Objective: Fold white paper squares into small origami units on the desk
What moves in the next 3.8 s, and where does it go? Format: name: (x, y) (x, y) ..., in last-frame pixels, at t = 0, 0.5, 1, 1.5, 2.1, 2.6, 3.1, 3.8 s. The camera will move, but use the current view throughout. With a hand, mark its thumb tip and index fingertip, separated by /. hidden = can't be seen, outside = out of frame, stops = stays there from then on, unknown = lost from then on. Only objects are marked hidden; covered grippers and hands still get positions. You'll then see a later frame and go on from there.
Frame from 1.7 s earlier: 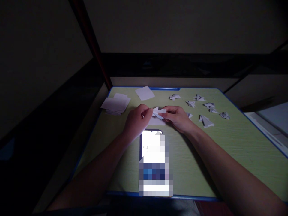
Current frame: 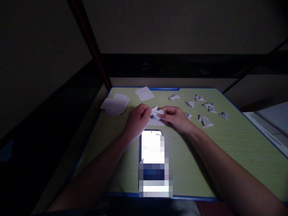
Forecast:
right hand: (157, 116)/(158, 116) (157, 116)/(159, 117) (157, 116)/(159, 117) (157, 116)/(158, 117) (159, 115)/(157, 109) (161, 112)/(161, 107) (159, 113)/(160, 115) (156, 114)/(160, 118)

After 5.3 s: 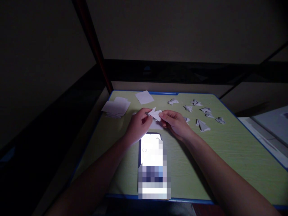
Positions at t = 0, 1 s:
left hand: (152, 117)/(153, 113) (152, 116)/(151, 119)

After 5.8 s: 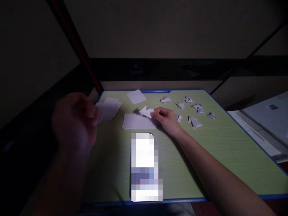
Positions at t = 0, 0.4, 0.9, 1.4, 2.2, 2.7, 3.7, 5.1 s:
folded white paper origami unit: (146, 112) (147, 112) (148, 111) (148, 111) (169, 129) (168, 127) (167, 120) (147, 116)
left hand: (89, 97)/(92, 104) (119, 107)/(120, 110) (124, 110)/(124, 113) (123, 111)/(124, 113) (124, 112)/(125, 115) (125, 113)/(126, 116) (132, 116)/(134, 119) (145, 117)/(144, 120)
right hand: (151, 113)/(153, 117) (151, 112)/(154, 117) (151, 112)/(155, 117) (151, 112)/(155, 116) (179, 124)/(181, 124) (170, 132)/(164, 125) (169, 119)/(169, 119) (143, 117)/(147, 119)

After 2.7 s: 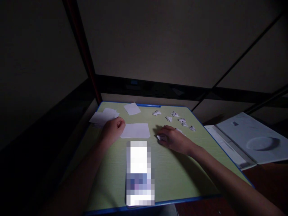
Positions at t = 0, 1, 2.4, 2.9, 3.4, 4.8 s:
folded white paper origami unit: (160, 137) (160, 131) (144, 127) (143, 126) (144, 126) (157, 136)
left hand: (124, 123)/(124, 126) (130, 126)/(131, 129) (142, 127)/(141, 130) (140, 126)/(139, 130) (141, 127)/(140, 131) (135, 125)/(135, 130)
right hand: (161, 141)/(157, 135) (161, 130)/(161, 130) (141, 127)/(144, 129) (140, 129)/(143, 129) (142, 128)/(145, 129) (165, 140)/(159, 135)

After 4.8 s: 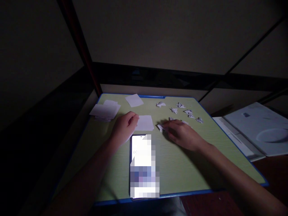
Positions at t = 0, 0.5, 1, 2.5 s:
right hand: (170, 132)/(163, 127) (171, 134)/(166, 130) (178, 140)/(173, 137) (172, 139)/(167, 136)

